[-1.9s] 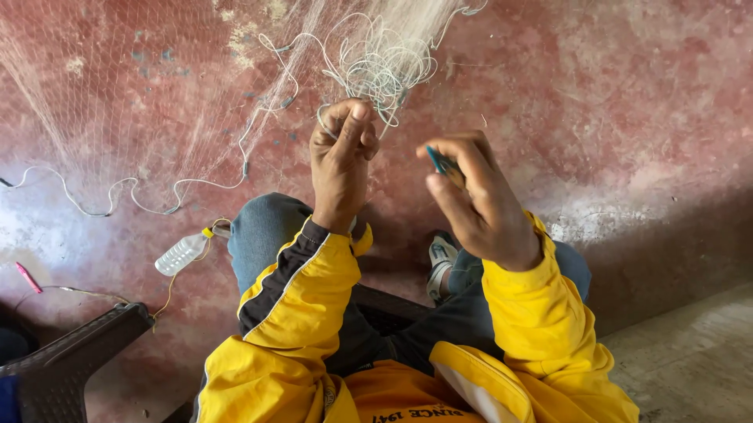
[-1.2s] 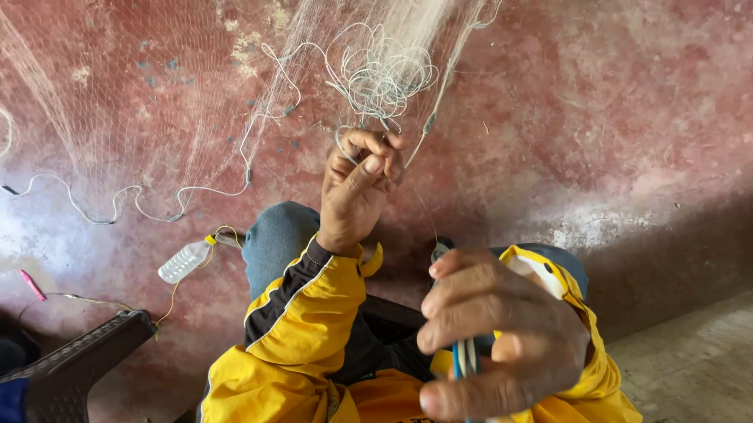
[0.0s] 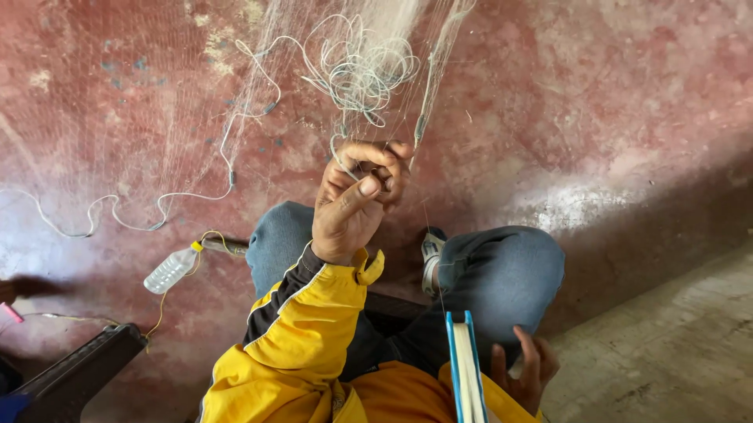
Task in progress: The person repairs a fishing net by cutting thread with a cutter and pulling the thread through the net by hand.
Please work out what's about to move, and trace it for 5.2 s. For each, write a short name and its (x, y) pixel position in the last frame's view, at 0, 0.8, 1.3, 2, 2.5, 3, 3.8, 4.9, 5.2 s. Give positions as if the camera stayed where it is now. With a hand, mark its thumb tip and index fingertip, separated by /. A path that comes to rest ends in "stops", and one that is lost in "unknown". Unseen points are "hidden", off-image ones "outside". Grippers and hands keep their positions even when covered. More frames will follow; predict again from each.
red-handled scissors: hidden hidden (484, 375) (489, 384) hidden hidden (437, 197) (469, 250) (488, 346)
fishing net with white weighted cord: (358, 78) (349, 78) (336, 76) (329, 80) (321, 84) (315, 85) (332, 84) (337, 76) (348, 82)
left hand: (373, 184)/(385, 163) (377, 195)/(391, 170) (372, 196)/(384, 180) (369, 197)/(384, 179) (371, 195)/(384, 170) (367, 201)/(381, 176) (373, 208)/(396, 182) (349, 160)/(371, 144) (315, 142)/(330, 120)

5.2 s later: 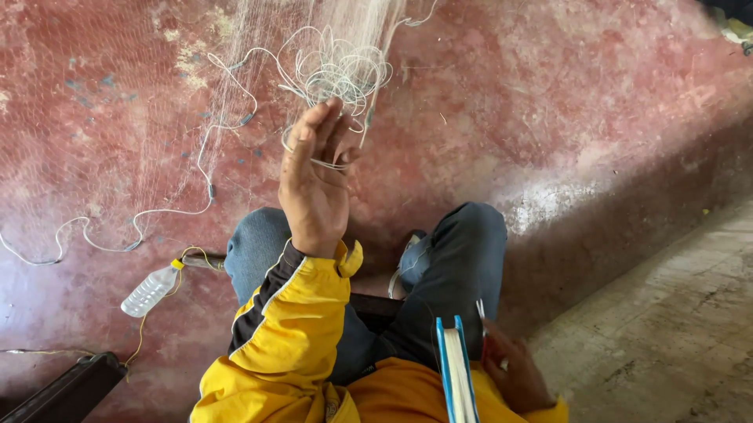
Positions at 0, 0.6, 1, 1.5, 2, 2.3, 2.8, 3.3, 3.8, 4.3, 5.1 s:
blue netting needle: (455, 371) (455, 371) (455, 371) (455, 371) (455, 371) (455, 371) (455, 371) (455, 371) (456, 175) (448, 153) (536, 190)
red-handled scissors: (484, 334) (481, 368) (477, 371) (483, 360) (483, 358) (483, 356) (484, 354) hidden hidden hidden hidden
fishing net with white weighted cord: (337, 75) (351, 100) (349, 97) (366, 106) (365, 108) (360, 110) (352, 115) (364, 117) (352, 96) (385, 78) (384, 81)
left hand: (308, 135)/(321, 113) (288, 142)/(302, 116) (287, 141)/(301, 113) (230, 143)/(241, 97) (229, 144)/(235, 100) (229, 145)/(237, 104) (236, 149)/(244, 107) (242, 148)/(256, 110) (282, 140)/(299, 110) (369, 147)/(384, 127) (324, 140)/(317, 126)
right hand: (485, 358)/(484, 320) (481, 395)/(484, 357) (480, 380)/(480, 348) (478, 372)/(492, 335) (481, 360)/(489, 344) (487, 347)/(498, 335) (472, 368)/(489, 331) outside/(595, 411) (463, 218)/(441, 216) (482, 128)/(471, 128) (573, 177)/(570, 171)

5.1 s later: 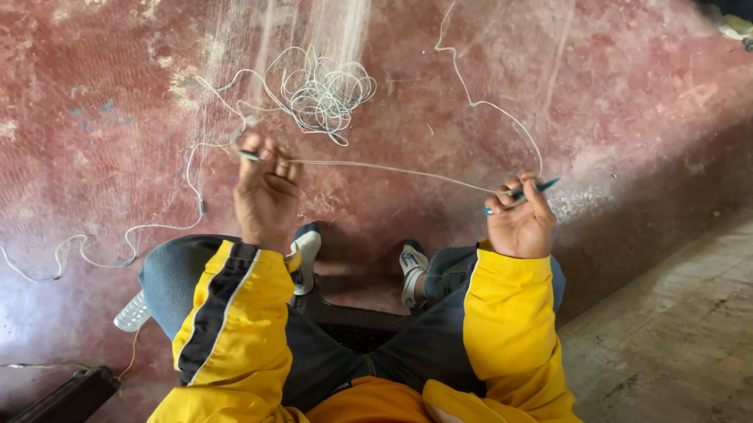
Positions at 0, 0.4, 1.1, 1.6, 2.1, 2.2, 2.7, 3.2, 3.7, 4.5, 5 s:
blue netting needle: (521, 196) (531, 193) (536, 184) (538, 183) (536, 183) (536, 182) (531, 185) (488, 182) (411, 176) (463, 143) (438, 176)
fishing net with white weighted cord: (322, 92) (297, 102) (270, 113) (265, 114) (267, 111) (272, 107) (285, 110) (299, 106) (324, 106) (342, 110) (334, 85)
left hand: (267, 152)/(259, 139) (278, 160)/(277, 155) (273, 158)/(269, 157) (268, 157)/(262, 165) (273, 159)/(263, 167) (275, 159)/(265, 164) (268, 161)/(255, 161) (266, 158)/(264, 149) (385, 179)/(397, 161) (104, 161)/(165, 160) (184, 89)/(191, 88)
right hand: (529, 182)/(526, 176) (524, 171)/(516, 180) (523, 170)/(509, 179) (524, 170)/(509, 181) (523, 169)/(509, 178) (524, 168)/(511, 177) (529, 170)/(518, 176) (485, 171)/(476, 168) (393, 170)/(391, 172) (497, 125)/(496, 119) (439, 152)/(447, 149)

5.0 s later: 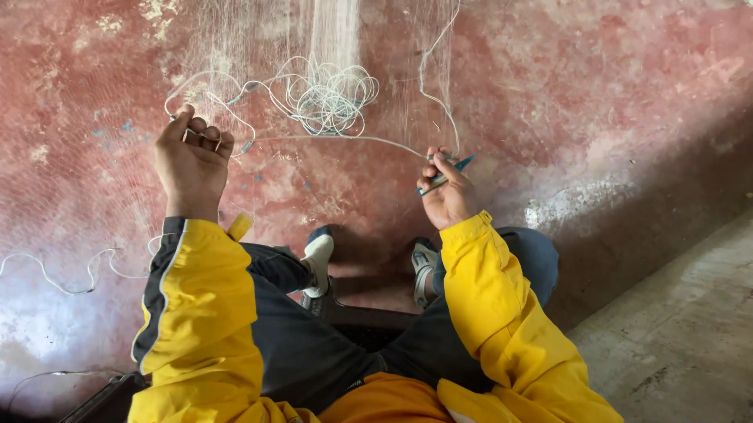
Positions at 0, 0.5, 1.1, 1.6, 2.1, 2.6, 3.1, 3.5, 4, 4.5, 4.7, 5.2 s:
blue netting needle: (444, 176) (423, 176) (423, 179) (422, 180) (422, 180) (415, 178) (362, 161) (412, 148) (448, 150) (463, 188) (460, 190) (450, 191)
fishing net with white weighted cord: (327, 98) (318, 86) (303, 93) (298, 100) (300, 96) (302, 95) (319, 85) (331, 83) (338, 89) (330, 94) (328, 95) (317, 99)
left hand: (188, 114)/(194, 112) (153, 104)/(159, 103) (147, 110)/(147, 107) (143, 117)/(143, 109) (140, 115)/(143, 108) (150, 113)/(155, 105) (295, 122)/(334, 119) (322, 133)/(337, 115) (110, 144)/(73, 119) (186, 152)/(185, 134) (184, 151)/(182, 131) (174, 146)/(159, 142)
right hand: (435, 155)/(443, 151) (416, 162)/(423, 158) (419, 164)/(424, 157) (417, 165)/(422, 159) (417, 165)/(421, 158) (411, 163)/(415, 157) (336, 145)/(341, 143) (412, 123)/(408, 120) (457, 124)/(454, 116) (469, 167)/(467, 159) (459, 167)/(458, 164) (443, 168)/(452, 168)

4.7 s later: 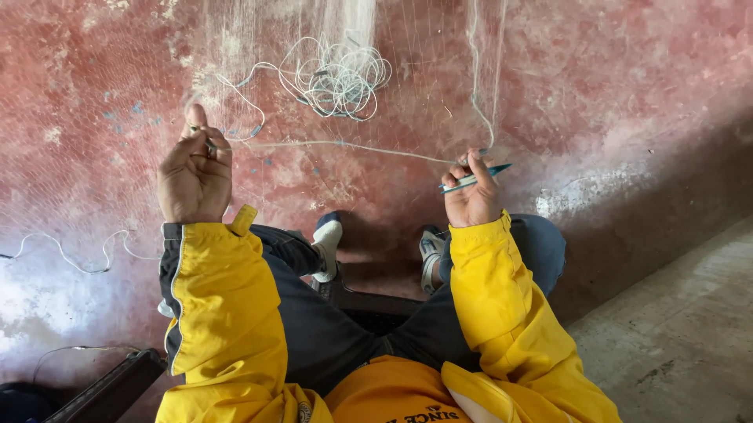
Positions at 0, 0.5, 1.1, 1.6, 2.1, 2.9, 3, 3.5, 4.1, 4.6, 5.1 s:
blue netting needle: (474, 179) (464, 180) (457, 181) (449, 183) (431, 184) (432, 181) (446, 176) (489, 165) (471, 205) (461, 221) (455, 222)
fishing net with white weighted cord: (341, 79) (330, 83) (333, 85) (337, 85) (335, 87) (352, 101) (354, 102) (359, 105) (328, 95) (319, 101) (324, 101)
left hand: (196, 136)/(194, 115) (186, 131)/(172, 126) (171, 129)/(160, 124) (170, 128)/(163, 122) (182, 126)/(184, 118) (352, 194)/(370, 187) (332, 195)/(353, 186) (171, 201)/(147, 173) (201, 164)/(205, 164) (193, 168)/(197, 175) (191, 174)/(194, 167)
right hand: (474, 154)/(472, 152) (458, 156)/(466, 156) (452, 157)/(450, 155) (444, 161)/(454, 161) (423, 167)/(425, 161) (429, 156)/(424, 147) (452, 151)/(450, 139) (518, 142)/(503, 124) (470, 177)/(467, 178) (461, 194)/(456, 200) (450, 206)/(451, 196)

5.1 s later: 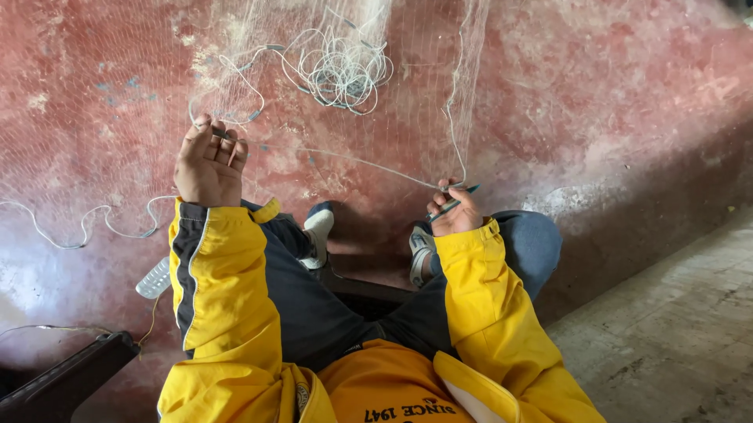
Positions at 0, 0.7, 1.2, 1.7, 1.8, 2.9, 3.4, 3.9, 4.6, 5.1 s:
blue netting needle: (453, 204) (436, 214) (440, 210) (444, 209) (443, 208) (459, 205) (452, 209) (444, 211) (444, 210) (438, 212)
left hand: (207, 127)/(209, 121) (204, 127)/(203, 142) (203, 123)/(201, 136) (209, 127)/(208, 127) (212, 125)/(212, 126) (219, 138)/(235, 149) (223, 134)/(232, 123) (210, 126)/(215, 138) (168, 142)/(180, 139) (197, 129)/(198, 120)
right hand: (450, 189)/(451, 179) (426, 191)/(435, 199) (441, 186)/(439, 183) (443, 185)/(440, 186) (444, 187)/(440, 186) (475, 189)/(473, 186) (454, 192)/(454, 185) (444, 192)/(441, 185) (450, 192)/(448, 189) (433, 191)/(433, 188)

